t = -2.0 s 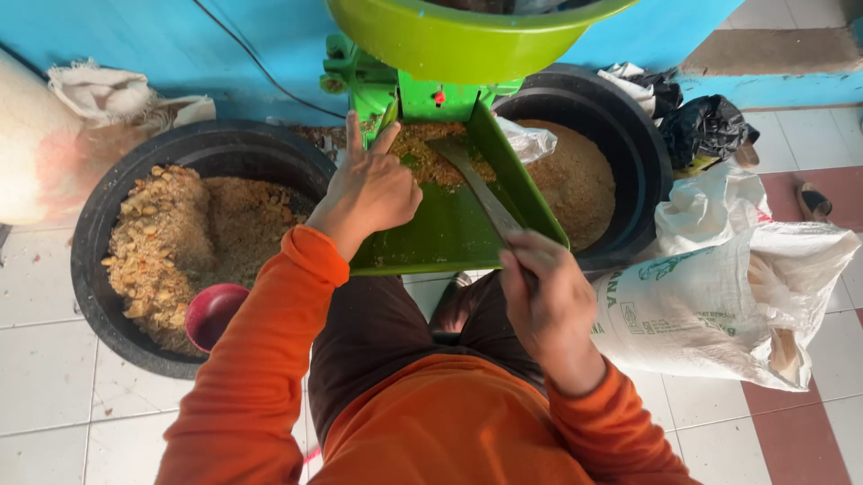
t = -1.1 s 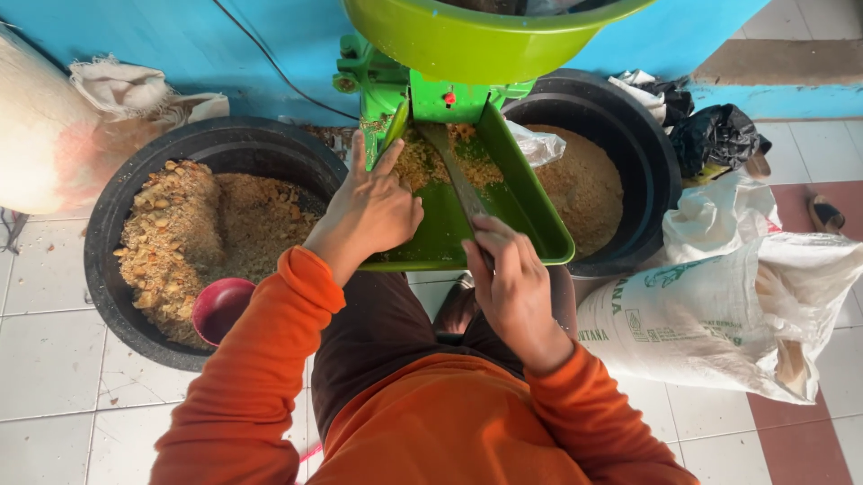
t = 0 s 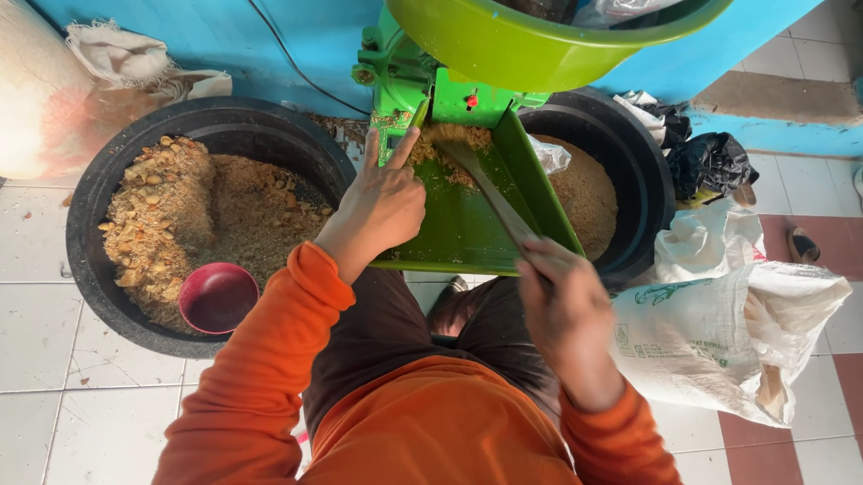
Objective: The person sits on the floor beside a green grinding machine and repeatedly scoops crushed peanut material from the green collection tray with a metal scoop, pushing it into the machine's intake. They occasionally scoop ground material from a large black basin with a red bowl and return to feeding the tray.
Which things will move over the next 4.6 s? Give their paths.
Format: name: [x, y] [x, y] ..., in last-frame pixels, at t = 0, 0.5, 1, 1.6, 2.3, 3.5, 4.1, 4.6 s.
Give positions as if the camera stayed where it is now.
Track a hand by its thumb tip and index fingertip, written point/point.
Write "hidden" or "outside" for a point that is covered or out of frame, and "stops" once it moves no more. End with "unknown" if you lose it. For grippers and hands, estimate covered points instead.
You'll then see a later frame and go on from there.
long wooden spatula: [499, 205] [481, 196] [503, 186] [522, 221] [488, 199] [499, 209] [478, 244] [454, 264]
left hand: [404, 202]/[391, 211] [408, 213]/[401, 203] [400, 210]/[391, 215] [413, 196]/[406, 202] [412, 196]/[401, 207] [443, 220]/[420, 232] [441, 242]/[409, 264] [437, 272]/[423, 252]
right hand: [523, 260]/[542, 255] [499, 264]/[515, 259] [516, 249]/[531, 243] [544, 274]/[560, 274] [507, 253]/[516, 243] [525, 267]/[533, 251] [541, 342]/[514, 328] [537, 334]/[512, 333]

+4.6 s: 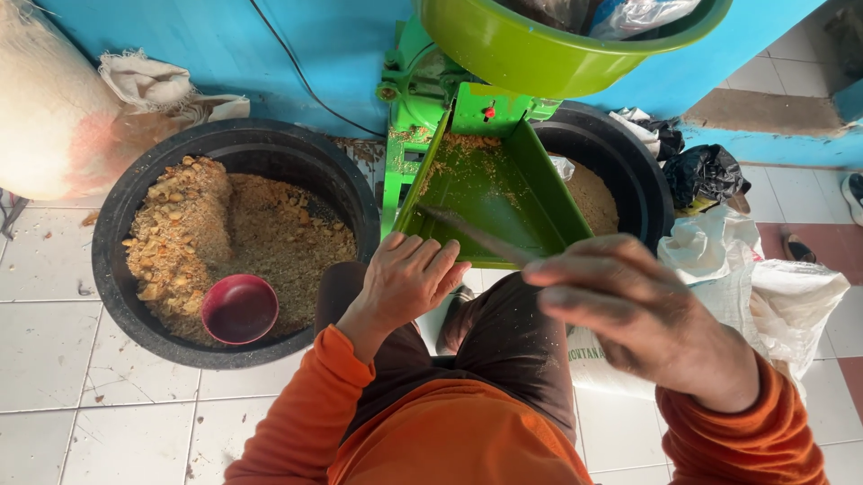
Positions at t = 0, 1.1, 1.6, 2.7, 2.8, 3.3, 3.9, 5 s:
long wooden spatula: [496, 245] [541, 196] [513, 189] [521, 186] [533, 190] [536, 197] [506, 195] [503, 195]
left hand: [466, 266]/[452, 248] [462, 255]/[449, 246] [458, 252]/[446, 247] [461, 249]/[450, 246] [464, 250]/[450, 245] stops
right hand: [572, 308]/[556, 298] [567, 238]/[580, 234] [535, 232]/[542, 227] [541, 225]/[544, 217] [565, 235]/[569, 228] [568, 239]/[575, 234] [536, 239]/[541, 231] [529, 245]/[534, 236]

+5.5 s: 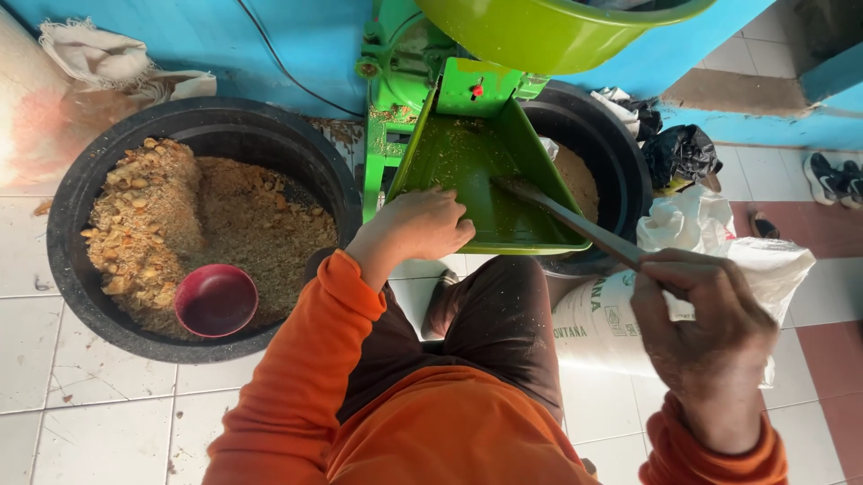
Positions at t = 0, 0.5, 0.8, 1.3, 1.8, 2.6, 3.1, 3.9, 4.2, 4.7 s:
long wooden spatula: [583, 225] [524, 182] [511, 163] [514, 166] [523, 178] [508, 164] [527, 179] [646, 219] [651, 248] [569, 210]
left hand: [457, 237]/[438, 237] [458, 234]/[437, 239] [459, 226]/[435, 237] [459, 228]/[438, 235] [465, 222]/[455, 217] [461, 226]/[455, 210] [449, 190]/[460, 160] [479, 160]/[464, 136] [518, 236]/[526, 225] [475, 167]/[471, 162]
right hand: [637, 268]/[650, 267] [554, 229]/[557, 221] [527, 204]/[527, 192] [536, 211]/[535, 196] [561, 226]/[561, 214] [533, 202]/[531, 183] [596, 230]/[603, 220] [789, 268]/[800, 271] [807, 296]/[812, 293] [709, 269]/[716, 266]

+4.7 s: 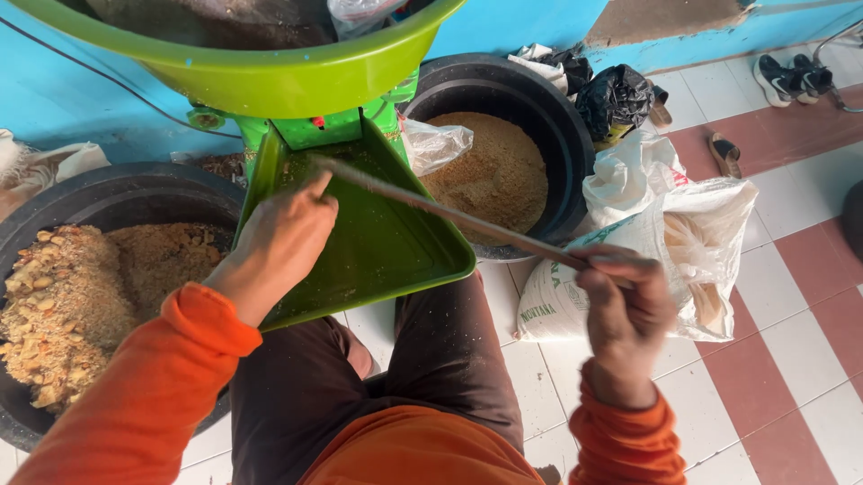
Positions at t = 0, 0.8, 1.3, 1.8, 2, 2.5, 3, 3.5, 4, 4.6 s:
long wooden spatula: [465, 220] [386, 190] [355, 154] [339, 143] stops
small red bowl with dark outside: [148, 389] [148, 389] [148, 389] [148, 389] [145, 388] [185, 375] [216, 289] [173, 267] [175, 243] [203, 301]
left hand: [334, 210]/[330, 204] [326, 260]/[306, 265] [351, 259]/[331, 263] [182, 359]/[106, 348] [109, 403]/[70, 436] [130, 405]/[114, 410] [136, 348]/[104, 345] [131, 342]/[106, 339] [144, 333]/[121, 330] [145, 327]/[127, 326]
right hand: [595, 274]/[600, 270] [517, 219]/[519, 212] [492, 211]/[482, 181] [422, 303]/[427, 293] [333, 330]/[327, 322] [160, 383]/[179, 349] [169, 276]/[205, 245] [163, 297]/[137, 265] [172, 265]/[132, 241] [183, 320]/[157, 299]

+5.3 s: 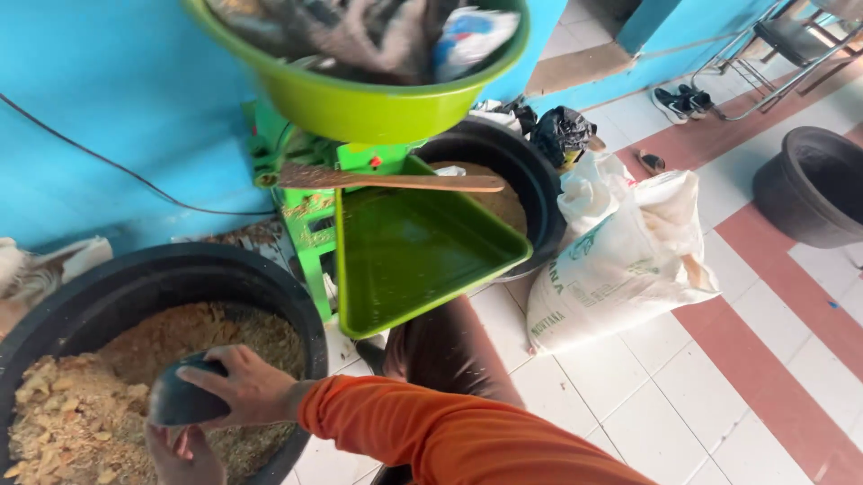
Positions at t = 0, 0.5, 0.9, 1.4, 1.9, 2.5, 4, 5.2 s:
small red bowl with dark outside: [189, 392] [223, 384] [247, 401] [266, 414] [275, 406] [210, 339] [264, 343] [269, 374]
left hand: [191, 413]/[138, 402] [222, 416]/[192, 397] [231, 430]/[241, 412] [250, 443]/[254, 427] [231, 433]/[226, 440] [186, 413]/[185, 414] [213, 416]/[229, 411] [196, 400]/[209, 398]
right hand: [205, 434]/[179, 372] [223, 375]/[254, 339] [272, 363]/[278, 374] [293, 373]/[284, 388] [291, 372]/[278, 377] [201, 360]/[206, 310] [266, 361]/[244, 327] [259, 370]/[238, 375]

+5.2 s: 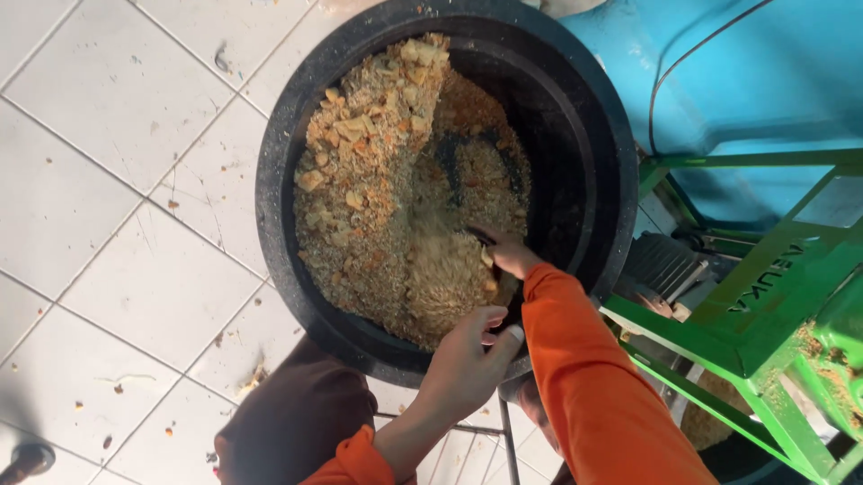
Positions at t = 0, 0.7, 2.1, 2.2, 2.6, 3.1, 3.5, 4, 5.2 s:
small red bowl with dark outside: [477, 256] [508, 279] [529, 407] [531, 408] outside outside outside outside outside
left hand: [514, 336]/[500, 315] [511, 310]/[492, 256] [648, 476]/[626, 354] outside/[629, 348] outside/[542, 454] unknown
right hand: [486, 257]/[468, 227] [534, 301]/[525, 266] [618, 438]/[571, 369] [618, 440]/[570, 372] outside/[601, 477] outside outside outside outside

